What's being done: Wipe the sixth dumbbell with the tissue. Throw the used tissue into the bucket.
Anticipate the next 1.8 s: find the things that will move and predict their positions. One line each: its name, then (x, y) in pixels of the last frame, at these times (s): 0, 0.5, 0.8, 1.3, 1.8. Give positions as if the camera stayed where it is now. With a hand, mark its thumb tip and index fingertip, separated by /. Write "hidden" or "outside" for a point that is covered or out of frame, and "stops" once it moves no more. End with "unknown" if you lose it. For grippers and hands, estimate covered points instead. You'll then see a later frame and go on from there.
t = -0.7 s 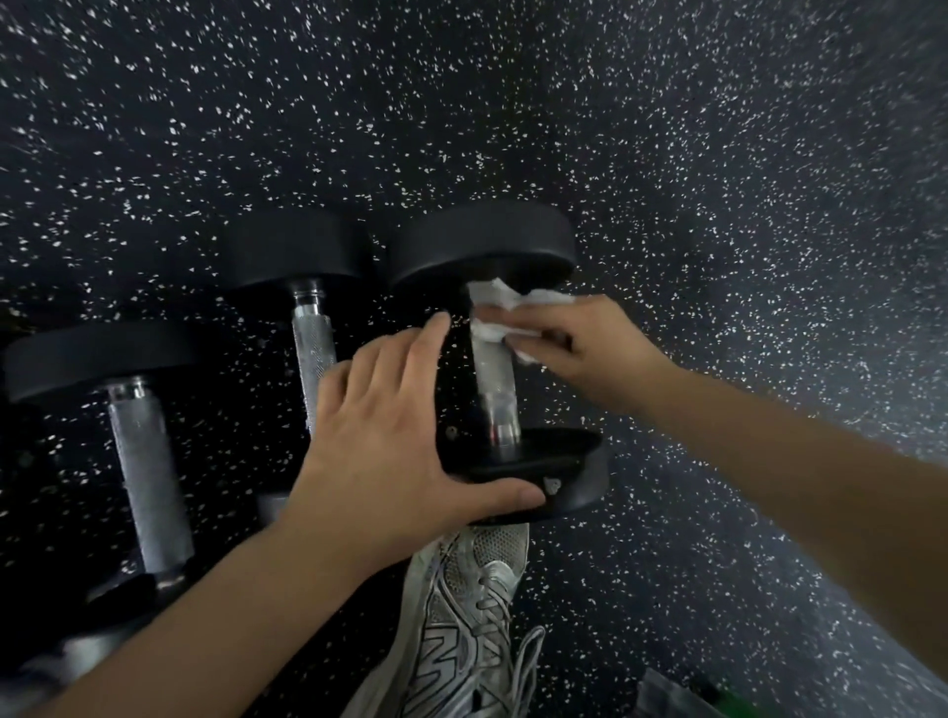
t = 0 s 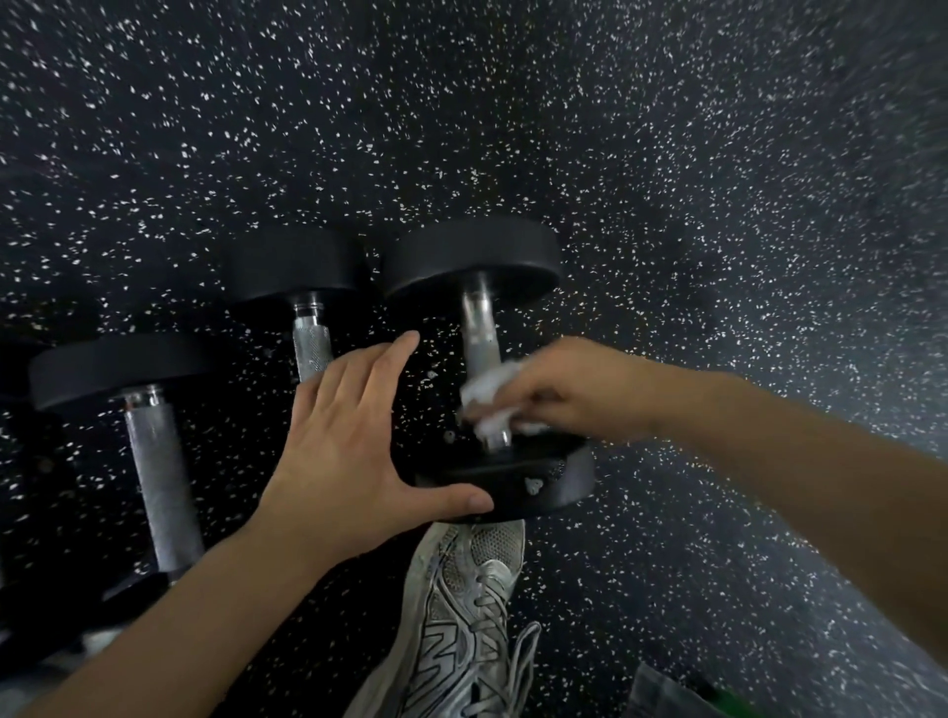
white crumpled tissue: (495, 397) (486, 404) (511, 311) hidden hidden
left hand: (493, 501)/(416, 339) (485, 500)/(410, 338) (442, 514)/(293, 221) unknown
right hand: (509, 411)/(471, 408) (494, 418)/(459, 410) (511, 319)/(455, 219) unknown

